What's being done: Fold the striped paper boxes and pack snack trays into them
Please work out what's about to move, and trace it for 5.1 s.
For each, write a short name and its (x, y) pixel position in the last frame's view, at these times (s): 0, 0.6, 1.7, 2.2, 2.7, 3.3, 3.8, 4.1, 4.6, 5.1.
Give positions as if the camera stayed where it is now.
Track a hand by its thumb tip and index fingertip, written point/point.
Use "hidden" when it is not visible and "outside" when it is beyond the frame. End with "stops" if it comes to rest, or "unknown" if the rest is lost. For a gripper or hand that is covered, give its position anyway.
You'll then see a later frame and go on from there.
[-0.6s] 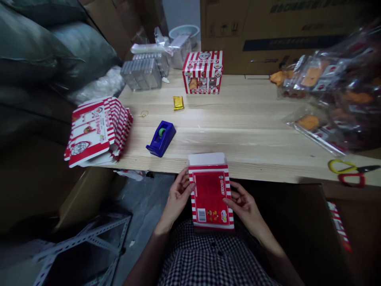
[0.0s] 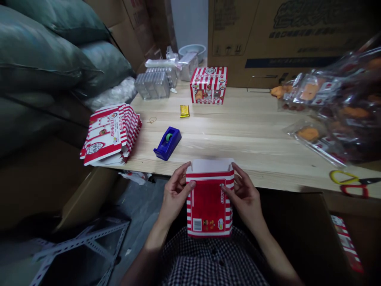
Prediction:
red and white striped paper box: (210, 200) (211, 205) (245, 172) (224, 132) (221, 182) (196, 230) (195, 230) (196, 209) (199, 200) (203, 192)
right hand: (226, 186)/(233, 165) (229, 186)/(235, 167) (256, 152)/(269, 140) (228, 121)/(235, 120) (233, 163)/(254, 147) (224, 201)/(230, 175) (219, 195)/(219, 181) (216, 180)/(215, 172) (216, 175)/(214, 174) (218, 170)/(222, 162)

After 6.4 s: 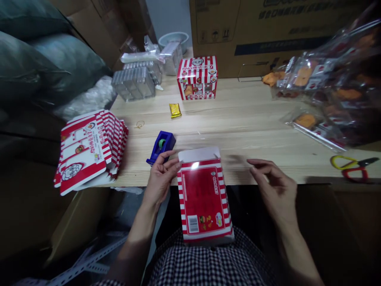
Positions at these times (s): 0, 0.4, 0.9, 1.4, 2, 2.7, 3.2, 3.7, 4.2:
red and white striped paper box: (204, 197) (209, 203) (207, 205) (203, 209) (203, 214) (204, 212) (203, 214) (202, 213) (204, 199)
left hand: (182, 165)/(175, 154) (192, 176)/(191, 173) (190, 172)/(186, 165) (189, 180)/(191, 179) (196, 184)/(201, 178) (198, 177)/(202, 179) (194, 182)/(202, 183) (181, 182)/(183, 171) (171, 171)/(150, 159)
right hand: (249, 171)/(248, 167) (225, 179)/(227, 175) (222, 174)/(221, 173) (221, 179)/(216, 179) (217, 185)/(213, 180) (217, 180)/(213, 179) (222, 187)/(214, 182) (224, 192)/(217, 183) (229, 183)/(224, 174)

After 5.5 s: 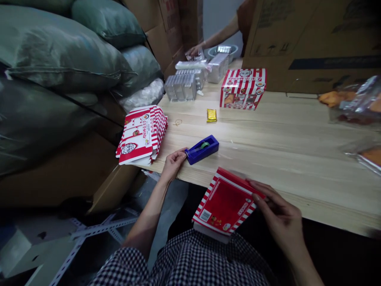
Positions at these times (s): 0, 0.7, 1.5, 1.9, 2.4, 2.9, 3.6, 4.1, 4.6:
red and white striped paper box: (226, 203) (221, 205) (220, 214) (220, 216) (221, 217) (241, 210) (255, 168) (247, 165) (247, 165)
blue tape dispenser: (202, 149) (203, 151) (203, 151) (203, 151) (203, 151) (203, 151) (204, 143) (194, 143) (183, 143)
clear wrapped snack tray: (369, 157) (369, 157) (369, 157) (369, 157) (369, 157) (369, 157) (369, 157) outside (370, 159)
left hand: (187, 155)/(186, 158) (216, 195)/(197, 173) unknown
right hand: (256, 197)/(252, 186) (239, 220)/(229, 207) (241, 206)/(232, 190) unknown

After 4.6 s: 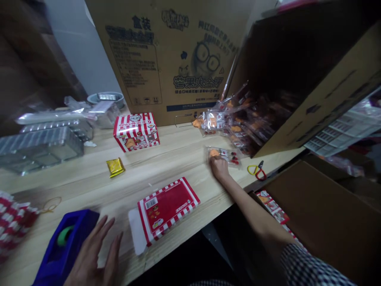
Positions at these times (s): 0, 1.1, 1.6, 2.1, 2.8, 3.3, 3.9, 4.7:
red and white striped paper box: (166, 210) (166, 210) (166, 210) (171, 217) (172, 218) (179, 228) (177, 227) (183, 225)
clear wrapped snack tray: (223, 156) (131, 224) outside outside (105, 285) (112, 280) outside (118, 257)
left hand: (117, 241)/(112, 221) outside/(118, 242) outside outside outside outside/(106, 276) outside (97, 260)/(85, 237)
right hand: (207, 162)/(210, 160) (166, 192)/(174, 192) (173, 228)/(151, 196) (177, 233)/(151, 208) (177, 239)/(154, 206) (166, 250)/(145, 211) (173, 245)/(147, 214) (174, 251)/(147, 220)

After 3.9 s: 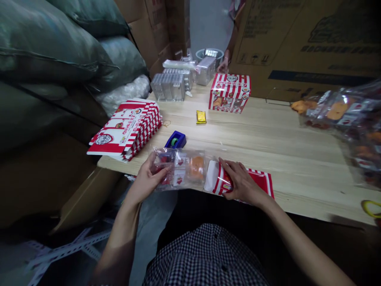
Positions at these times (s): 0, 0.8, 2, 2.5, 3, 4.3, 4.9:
red and white striped paper box: (239, 183) (244, 185) (241, 185) (232, 189) (232, 201) (238, 213) (243, 227)
clear wrapped snack tray: (180, 169) (198, 169) (199, 180) (201, 167) hidden hidden hidden
left hand: (172, 168)/(167, 152) (188, 162)/(184, 147) (200, 176)/(195, 169) (196, 164)/(192, 150) unknown
right hand: (227, 192)/(220, 158) (225, 195)/(217, 163) (223, 197)/(214, 164) (208, 197)/(217, 156) (200, 211)/(232, 167) (249, 201)/(254, 185) (262, 213)/(257, 200)

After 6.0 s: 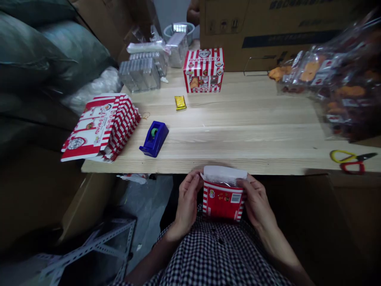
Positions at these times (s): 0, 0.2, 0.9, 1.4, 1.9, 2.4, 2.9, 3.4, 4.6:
red and white striped paper box: (223, 196) (220, 198) (218, 194) (219, 199) (223, 196) (219, 199) (222, 198) (224, 198) (205, 202)
left hand: (200, 176)/(204, 171) (204, 179)/(203, 175) (204, 174)/(205, 170) (205, 177)/(206, 179) (205, 176)/(211, 171) (207, 185)/(209, 175) (211, 183)/(215, 173) (215, 185)/(220, 177) (200, 175)/(204, 171)
right hand: (237, 179)/(234, 174) (233, 180)/(229, 176) (237, 174)/(230, 173) (233, 178)/(232, 176) (239, 179)/(239, 176) (237, 182)/(233, 176) (239, 184)/(238, 175) (244, 183)/(237, 181) (216, 174)/(212, 172)

